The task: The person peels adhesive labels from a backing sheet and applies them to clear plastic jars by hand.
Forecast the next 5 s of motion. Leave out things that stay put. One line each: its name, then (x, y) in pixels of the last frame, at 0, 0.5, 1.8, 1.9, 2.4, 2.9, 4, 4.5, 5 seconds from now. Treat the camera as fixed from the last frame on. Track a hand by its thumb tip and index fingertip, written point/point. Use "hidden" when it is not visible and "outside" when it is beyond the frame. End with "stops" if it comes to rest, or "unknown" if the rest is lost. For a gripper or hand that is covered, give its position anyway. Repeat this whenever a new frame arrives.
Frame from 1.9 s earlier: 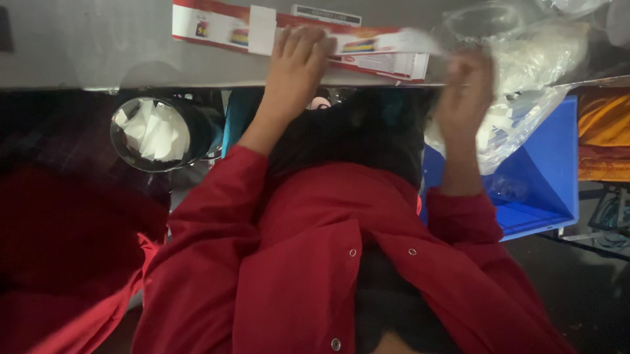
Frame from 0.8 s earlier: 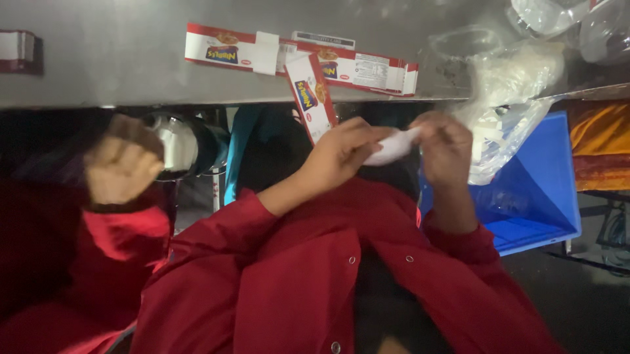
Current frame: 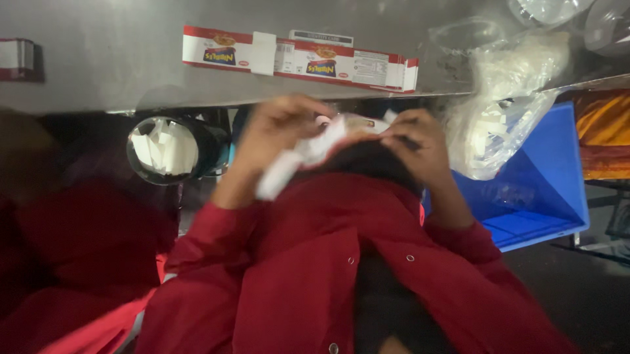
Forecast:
red and white noodle label: (330, 138) (347, 178) (343, 155) (342, 152) (341, 164) (313, 216) (421, 143) (505, 165) (399, 165)
clear plastic jar: hidden hidden hidden hidden (432, 90) (409, 173) (364, 162) (363, 151) (363, 149)
left hand: (315, 130)/(325, 114) (365, 158)/(373, 145) (340, 121)/(341, 112) (339, 122)/(340, 111) (363, 146)/(358, 81) (357, 222)/(384, 112) (359, 170)/(358, 121) (360, 175)/(359, 120) (343, 160)/(354, 120)
right hand: (387, 142)/(390, 134) (375, 149)/(383, 132) (421, 39)/(433, 1) (420, 26)/outside (464, 73)/(464, 81) (365, 137)/(361, 132) (455, 145)/(458, 136) (442, 161)/(444, 150) (426, 157)/(425, 146)

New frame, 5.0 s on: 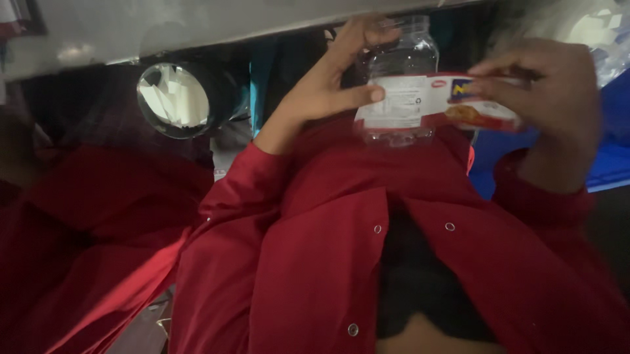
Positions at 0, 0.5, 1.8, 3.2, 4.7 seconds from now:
red and white noodle label: (448, 101) (445, 100) (391, 63) (398, 109) outside
clear plastic jar: (400, 84) (399, 86) (396, 26) (357, 66) outside
left hand: (373, 99)/(390, 43) (364, 89)/(392, 44) (360, 45)/(343, 3) (370, 68)/(378, 36) (422, 87)/(429, 72)
right hand: (486, 88)/(487, 72) (476, 79)/(481, 67) (406, 101)/(404, 104) (428, 84)/(438, 62) (457, 77)/(464, 64)

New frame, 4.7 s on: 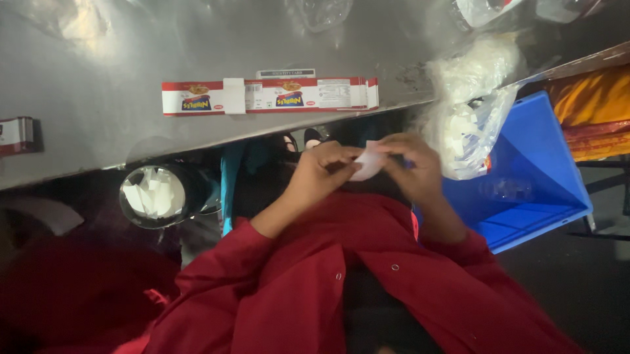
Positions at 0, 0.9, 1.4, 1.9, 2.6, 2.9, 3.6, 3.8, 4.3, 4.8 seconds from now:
red and white noodle label: (366, 163) (246, 133) (333, 198) (344, 187) (343, 190) (339, 199) (326, 155) (326, 154) (416, 145) (405, 112)
clear plastic jar: (320, 12) (320, 12) (320, 12) (320, 12) (320, 12) (320, 12) (320, 12) (320, 12) (320, 12) (299, 24)
small white backing strip: hidden (350, 158) (364, 153) (380, 130) (375, 143) (358, 151) (454, 141) (451, 135) hidden hidden
left hand: (357, 167)/(360, 157) (189, 112)/(174, 93) (343, 183)/(352, 170) (346, 171)/(356, 151) (347, 171)/(356, 153) (348, 175)/(357, 162) (311, 139)/(318, 136) (313, 135)/(317, 132) (351, 113)/(336, 74) (293, 16)/(284, 13)
right hand: (381, 159)/(382, 150) (353, 178)/(352, 162) (363, 164)/(366, 156) (388, 144)/(385, 144) (382, 152)/(381, 149) (364, 165)/(366, 158) (445, 136)/(447, 131) (435, 125)/(440, 123) (433, 118)/(431, 114) (434, 125)/(433, 118)

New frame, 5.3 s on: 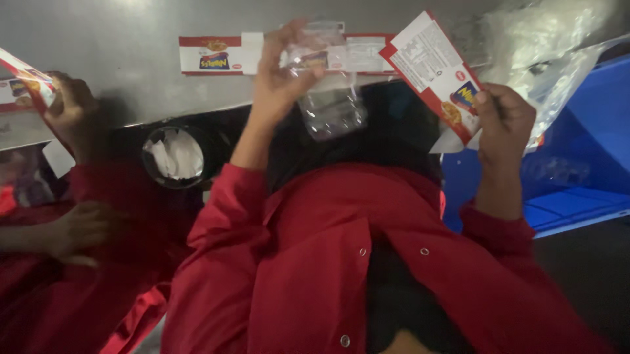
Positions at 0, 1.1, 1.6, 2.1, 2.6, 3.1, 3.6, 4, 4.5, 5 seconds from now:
banded stack of red and white labels: (290, 54) (290, 54) (290, 54) (290, 54) (290, 54) (290, 54) (250, 67) (268, 62) (285, 52) (285, 52)
red and white noodle label: (443, 84) (380, 141) (349, 119) (335, 124) (400, 77) (418, 34) outside outside stops
clear plastic jar: (327, 87) (360, 135) (352, 98) (333, 114) (393, 78) (406, 31) outside stops
red and white noodle label: hidden hidden hidden hidden hidden hidden (328, 42) (342, 41) (374, 5) (341, 98)
left hand: (320, 74)/(300, 28) (358, 156)/(365, 105) (339, 112)/(320, 81) (357, 128)/(347, 102) (340, 126)/(331, 95) (345, 130)/(348, 119) (345, 134)/(347, 122) (337, 116)/(322, 71) (364, 145)/(370, 103) (372, 145)/(379, 134)
right hand: (478, 95)/(476, 90) (407, 131)/(403, 118) (394, 132)/(412, 108) (374, 143)/(397, 130) (409, 105)/(456, 57) (381, 70)/(382, 39) (390, 48)/(394, 46) (405, 40)/(409, 37) (429, 121)/(429, 115) (383, 134)/(385, 126)

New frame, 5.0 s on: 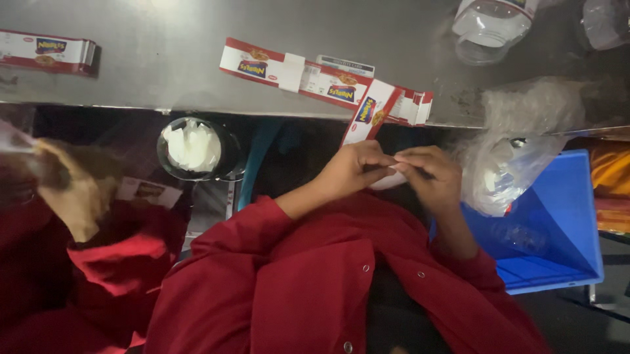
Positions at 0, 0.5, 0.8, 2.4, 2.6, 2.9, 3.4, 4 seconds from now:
red and white noodle label: (369, 128) (380, 129) (343, 135) (365, 217) (362, 183) (390, 178) (396, 164) (433, 133)
clear plastic jar: hidden hidden hidden hidden hidden hidden (318, 1) (377, 144)
left hand: (390, 174)/(398, 165) (358, 117)/(358, 103) (300, 95)/(295, 91) (412, 190)/(422, 177) (386, 83)/(388, 31) unknown
right hand: (401, 166)/(403, 159) (392, 182)/(393, 166) (433, 148)/(429, 142) (387, 177)/(385, 161) (394, 178)/(391, 169) (425, 179)/(425, 172) (431, 170)/(428, 162) (465, 155)/(461, 149)

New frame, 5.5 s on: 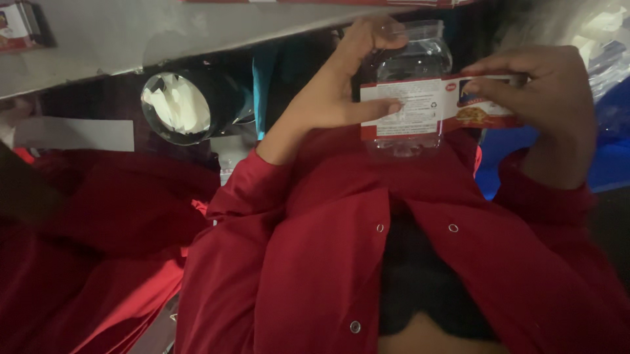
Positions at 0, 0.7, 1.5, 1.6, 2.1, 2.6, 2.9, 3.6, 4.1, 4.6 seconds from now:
red and white noodle label: (443, 104) (423, 78) (434, 58) (436, 56) (414, 79) outside outside hidden hidden hidden
clear plastic jar: (408, 93) (429, 84) (430, 50) (434, 48) (414, 74) outside outside hidden hidden hidden
red and white noodle label: hidden hidden hidden hidden hidden hidden hidden outside (374, 75) (413, 82)
left hand: (391, 108)/(403, 48) (376, 97)/(370, 44) (409, 71)/(396, 29) (408, 72)/(397, 32) (397, 68)/(384, 38) (359, 0)/outside outside outside (376, 36)/(394, 19) (417, 81)/(426, 64)
right hand: (475, 84)/(475, 70) (466, 82)/(500, 22) (430, 75)/(449, 76) (433, 74)/(452, 76) (458, 56)/(484, 28) outside (512, 5)/outside outside (484, 59)/(484, 47) (430, 65)/(434, 47)

